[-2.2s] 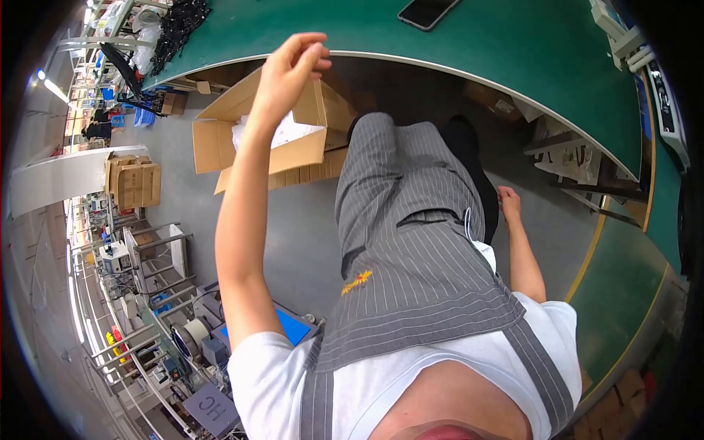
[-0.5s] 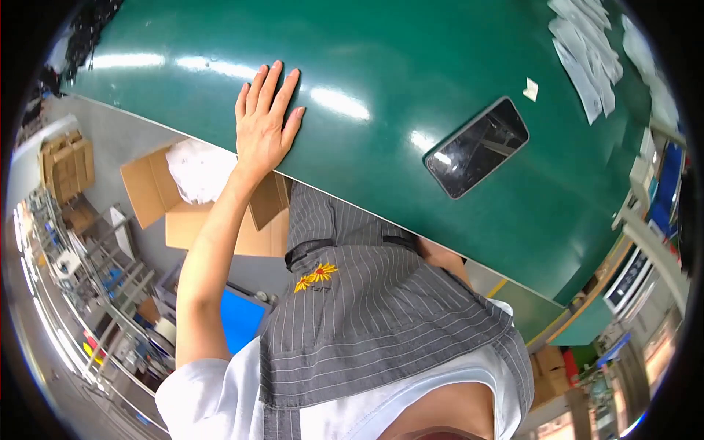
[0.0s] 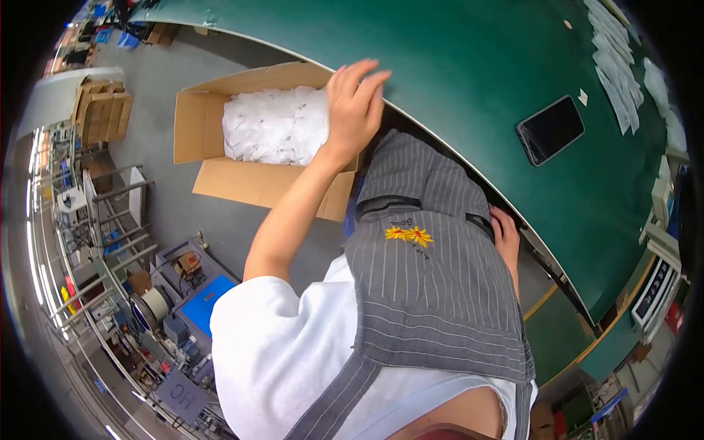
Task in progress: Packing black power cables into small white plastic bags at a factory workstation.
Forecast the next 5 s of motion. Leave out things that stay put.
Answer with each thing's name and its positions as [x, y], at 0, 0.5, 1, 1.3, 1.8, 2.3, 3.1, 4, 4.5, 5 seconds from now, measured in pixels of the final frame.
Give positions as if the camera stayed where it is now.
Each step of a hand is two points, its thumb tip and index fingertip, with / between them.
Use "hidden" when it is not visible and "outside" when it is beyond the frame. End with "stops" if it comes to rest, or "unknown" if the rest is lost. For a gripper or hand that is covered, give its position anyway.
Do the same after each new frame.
small white plastic bag: hidden hidden [278, 107] [370, 142] [488, 139] [474, 144] [441, 96] [446, 113] [443, 115] [437, 120]
left hand: [371, 86]/[379, 71] [308, 112]/[294, 100] [276, 115]/[269, 116] [344, 115]/[338, 102] [487, 91]/[482, 96] [472, 85]/[467, 77] [401, 68]/[410, 78] [360, 84]/[358, 74] [328, 148]/[323, 148] [313, 110]/[317, 106]
right hand: [493, 217]/[492, 209] [500, 217]/[499, 203] [517, 239]/[508, 214] [478, 125]/[469, 95] [524, 101]/[513, 101] [498, 130]/[498, 134] [537, 136]/[533, 137] [460, 109]/[458, 95] [468, 105]/[466, 95] [428, 113]/[432, 77]

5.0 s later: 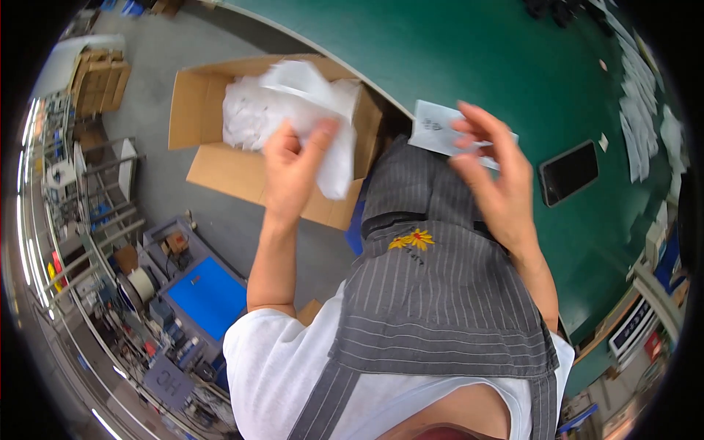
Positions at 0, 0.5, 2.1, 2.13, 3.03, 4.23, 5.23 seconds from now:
small white plastic bag: [321, 115] [484, 132] [500, 195] [500, 195] [481, 178] [470, 138] [454, 123]
coiled black power cable: hidden hidden hidden hidden hidden [542, 14] [500, 120]
left hand: [327, 125]/[330, 119] [423, 137]/[422, 126] [499, 149]/[488, 139] [498, 146]/[489, 139] [472, 166]/[471, 164] [449, 147]/[464, 133] [339, 140]/[333, 141]
right hand: [457, 152]/[468, 112] [538, 136]/[533, 124] [533, 146]/[533, 143] [532, 146]/[532, 143] [490, 173]/[504, 141] [543, 17]/[551, 15] [533, 172]/[539, 144]

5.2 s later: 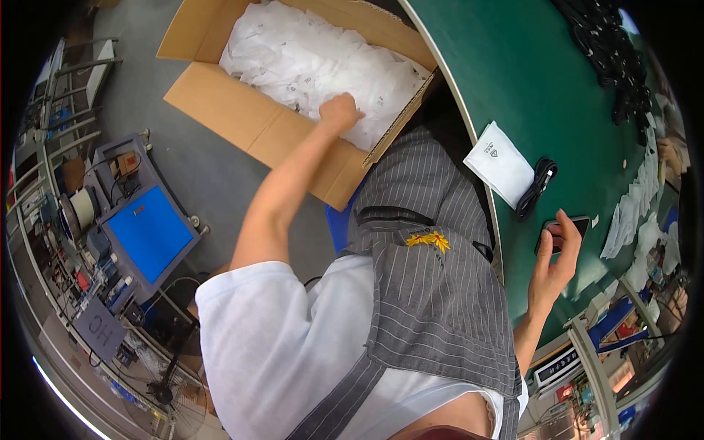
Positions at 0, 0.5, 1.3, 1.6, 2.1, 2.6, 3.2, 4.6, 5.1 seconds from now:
small white plastic bag: hidden [364, 56] [538, 268] [536, 257] [534, 222] [542, 222] [533, 194] [538, 176] [538, 176]
small white plastic bag: hidden hidden hidden hidden hidden hidden hidden [443, 54] [526, 220]
left hand: [355, 105]/[347, 102] [332, 92]/[328, 87] [519, 203]/[512, 199] [509, 198]/[504, 186] [516, 161]/[511, 151] [517, 159]/[517, 155] [513, 171]/[526, 169] [408, 60]/[407, 52] [486, 220]/[508, 218]
right hand: [548, 232]/[563, 213] [531, 209]/[535, 193] [549, 216]/[544, 204] [545, 198]/[541, 195] [521, 228]/[519, 217] [543, 232]/[540, 223] [542, 203]/[543, 196] [540, 178]/[523, 152] [521, 209]/[528, 189]

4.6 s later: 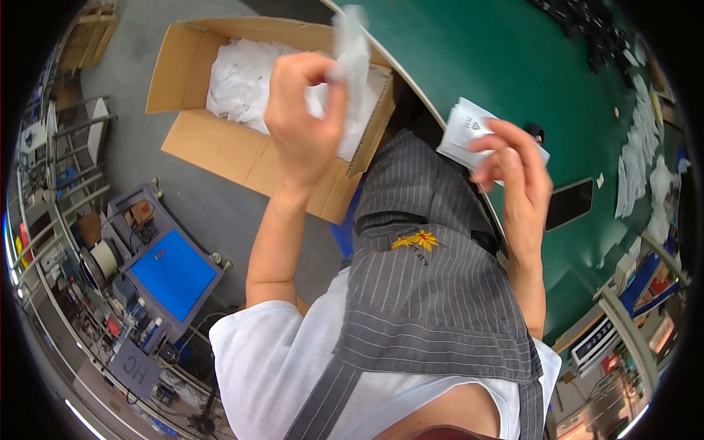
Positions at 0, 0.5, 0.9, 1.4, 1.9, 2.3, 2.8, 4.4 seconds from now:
small white plastic bag: [351, 60] [504, 194] [512, 226] [509, 220] [497, 182] [494, 182] [509, 157] [542, 174]
left hand: [340, 73]/[334, 67] [461, 207]/[483, 199] [487, 188]/[480, 190] [502, 174]/[497, 164] [449, 139]/[447, 141] [437, 140]/[436, 136] [483, 129]/[478, 121] [466, 185]/[466, 166]
right hand: [507, 149]/[485, 126] [502, 186]/[506, 163] [526, 189]/[526, 170] [523, 171]/[519, 165] [544, 193]/[535, 188] [547, 185]/[547, 177] [566, 183]/[586, 171] [497, 175]/[484, 166]

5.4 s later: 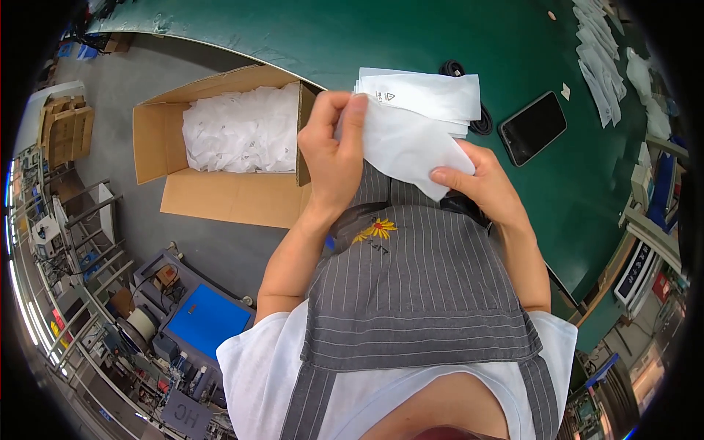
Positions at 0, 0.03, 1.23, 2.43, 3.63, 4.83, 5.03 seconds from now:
small white plastic bag: [409, 146] [410, 143] [400, 95] [413, 89] stops
small white plastic bag: hidden hidden hidden hidden [416, 147] [391, 148] [387, 137]
left hand: [365, 101]/[361, 106] [356, 100]/[357, 106] [276, 104]/[271, 104] [295, 132]/[296, 126] [386, 118]/[381, 102] [323, 113]/[326, 111] [306, 117]/[310, 112]
right hand: [435, 147]/[435, 141] [443, 148]/[441, 143] [414, 94]/[407, 72] [457, 116]/[450, 101] [411, 107]/[412, 100] [433, 152]/[428, 152] [441, 145]/[438, 147]

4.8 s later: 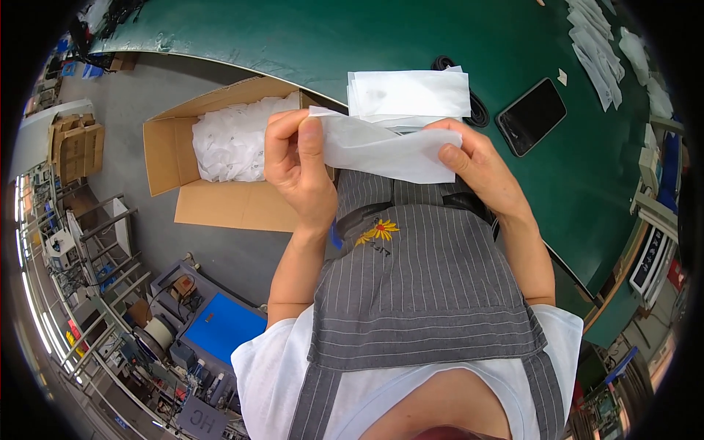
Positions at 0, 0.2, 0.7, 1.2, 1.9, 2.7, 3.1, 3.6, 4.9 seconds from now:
small white plastic bag: [385, 148] [381, 138] [403, 134] [412, 99] [411, 98] [400, 98] stops
small white plastic bag: hidden hidden hidden hidden hidden [256, 134] [302, 120] [316, 123] [474, 172]
left hand: [314, 120]/[318, 118] [299, 125]/[303, 120] [329, 116]/[339, 114] [314, 80]/[314, 71] [313, 106]/[302, 94] [241, 169]/[237, 167] [267, 129]/[271, 116] [306, 124]/[297, 118] [471, 159]/[463, 136]
right hand: [427, 150]/[424, 150] [436, 142]/[434, 144] [450, 120]/[442, 121] [461, 85]/[467, 83] [424, 87]/[424, 71] [417, 83]/[414, 70] [404, 72]/[399, 51] [443, 107]/[436, 94] [490, 132]/[487, 116]

